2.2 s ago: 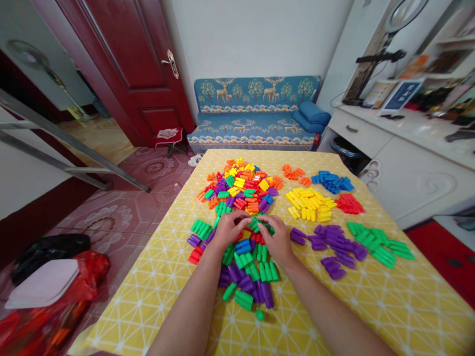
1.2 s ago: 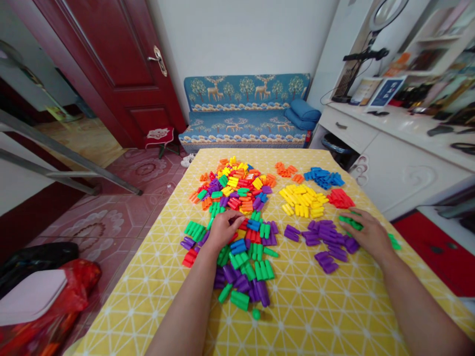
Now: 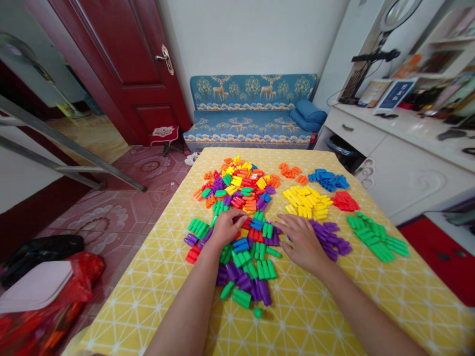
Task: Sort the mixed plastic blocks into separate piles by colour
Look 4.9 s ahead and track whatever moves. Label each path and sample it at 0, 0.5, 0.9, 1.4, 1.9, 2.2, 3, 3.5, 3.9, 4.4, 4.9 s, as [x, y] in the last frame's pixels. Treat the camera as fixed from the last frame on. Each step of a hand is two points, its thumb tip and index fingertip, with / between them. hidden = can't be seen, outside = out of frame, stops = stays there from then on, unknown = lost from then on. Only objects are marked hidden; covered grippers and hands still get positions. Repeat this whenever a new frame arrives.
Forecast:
purple ridged block: [272, 236] [267, 223] [256, 224] [254, 219] [254, 221] [258, 228] [257, 223] [275, 226] [345, 232] [339, 237] [339, 237]
left hand: [246, 217]/[247, 218] [248, 218]/[249, 207] [252, 224]/[255, 213] [249, 221]/[248, 220] [251, 223]/[249, 217] [244, 216]/[241, 217] [250, 221]/[250, 217] stops
right hand: [285, 240]/[272, 224] [257, 223]/[256, 210] [249, 228]/[250, 209] [255, 225]/[256, 215] [253, 227]/[253, 222] [253, 228]/[253, 225] [254, 227]/[256, 214] [271, 217]/[270, 217] [340, 219]/[341, 224] [338, 230]/[345, 236] [304, 221]/[304, 215]

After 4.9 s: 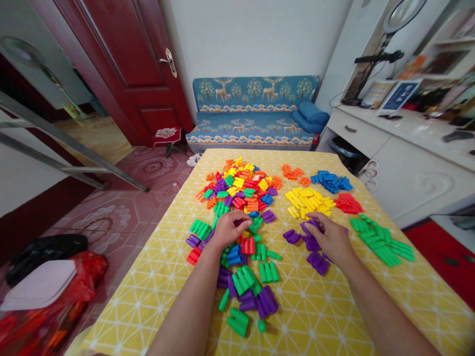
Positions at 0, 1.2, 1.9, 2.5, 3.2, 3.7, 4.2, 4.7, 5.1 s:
green four-tube block: [200, 228] [200, 228] [203, 228] [208, 220] [249, 216] [258, 219] [357, 220] [360, 225] hidden
left hand: [251, 222]/[252, 223] [244, 213]/[245, 218] [205, 235]/[205, 221] [208, 227]/[211, 218] [251, 221]/[257, 212] [249, 221]/[251, 211] [246, 216]/[244, 202] stops
right hand: [307, 223]/[307, 217] [260, 223]/[257, 221] [262, 222]/[259, 220] [257, 224]/[262, 207] [253, 222]/[250, 214] [262, 222]/[261, 219] [359, 221]/[358, 214] [330, 226]/[326, 224] [347, 224]/[342, 219]

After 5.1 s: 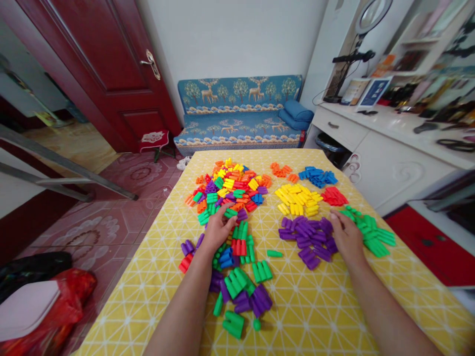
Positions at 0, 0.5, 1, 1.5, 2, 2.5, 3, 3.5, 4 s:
small green block: [231, 213] [231, 213] [263, 207] [352, 230] [349, 233] hidden hidden hidden hidden
green single-tube block: [275, 253] [275, 253] [275, 253] [275, 253] [268, 254] [341, 219] [335, 225] stops
left hand: [237, 217]/[234, 203] [237, 217]/[239, 208] [236, 217]/[236, 204] [237, 217]/[239, 210] [235, 216]/[238, 212] [235, 216]/[238, 212] [215, 208]/[220, 207] [217, 219]/[216, 203] [218, 218]/[215, 209]
right hand: [333, 216]/[329, 211] [253, 229]/[246, 211] [266, 213]/[261, 199] [349, 228]/[349, 220] [271, 257]/[265, 254] [338, 217]/[338, 215] [256, 226]/[251, 220] [249, 226]/[244, 226] [250, 226]/[244, 226]

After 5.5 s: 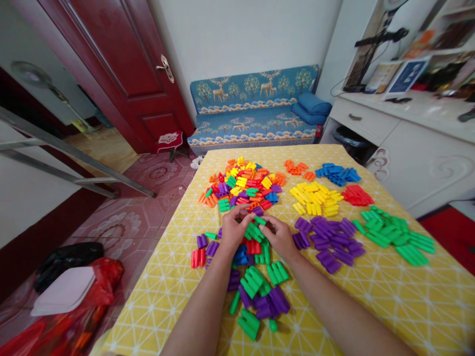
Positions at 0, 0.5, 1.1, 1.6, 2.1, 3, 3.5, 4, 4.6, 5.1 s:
green multi-tube block: [255, 229] [256, 231] [259, 228] [255, 219] [256, 217] [257, 216] [319, 196] [376, 221] stops
left hand: [254, 214]/[251, 207] [256, 216]/[254, 211] [257, 216]/[255, 211] [260, 222]/[259, 210] [260, 220]/[258, 210] [260, 221]/[260, 210] [255, 217]/[256, 212] [254, 217]/[255, 213] [254, 216]/[256, 214] [242, 212]/[245, 211]
right hand: [260, 226]/[257, 221] [257, 230]/[258, 226] [262, 225]/[268, 223] [263, 222]/[263, 220] [263, 224]/[262, 217] [265, 223]/[261, 217] [326, 204]/[326, 195] [388, 223]/[384, 218] [354, 223]/[353, 218] [258, 223]/[257, 206]

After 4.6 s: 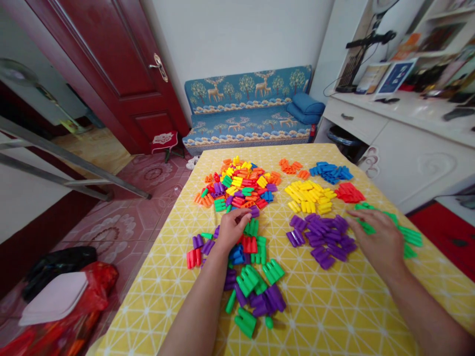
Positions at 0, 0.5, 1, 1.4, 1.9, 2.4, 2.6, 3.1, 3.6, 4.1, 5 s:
small purple block: [255, 212] [253, 210] [248, 214] [246, 216] [238, 217] [241, 219] stops
green ridged block: [252, 228] [252, 228] [252, 228] [251, 227] [251, 221] [255, 215] stops
left hand: [250, 215]/[252, 213] [237, 211]/[240, 210] [242, 222]/[250, 209] [244, 215]/[249, 209] [243, 214]/[247, 209] [249, 218]/[251, 210] [250, 218]/[252, 211] [251, 219]/[253, 212] stops
right hand: [346, 219]/[345, 214] [254, 222]/[253, 205] [251, 224]/[251, 207] [253, 237]/[247, 210] [252, 227]/[251, 210] [257, 219]/[253, 207] [259, 217]/[254, 207] [262, 216]/[256, 208] [259, 217]/[254, 209] stops

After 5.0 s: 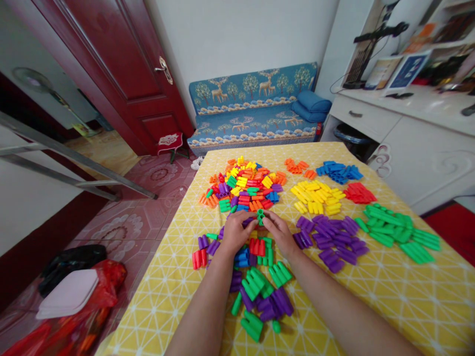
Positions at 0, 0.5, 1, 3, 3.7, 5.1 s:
small purple block: [249, 221] [246, 222] hidden [385, 229] [377, 219] hidden
green ridged block: [261, 217] [260, 216] [258, 219] [415, 236] [399, 233] [399, 233]
left hand: [257, 220]/[259, 216] [256, 219]/[259, 216] [249, 214]/[256, 209] stops
right hand: [263, 218]/[258, 212] [263, 219]/[258, 213] [257, 229]/[261, 208] [400, 228]/[406, 225] [377, 223]/[384, 224] [277, 236]/[272, 218]

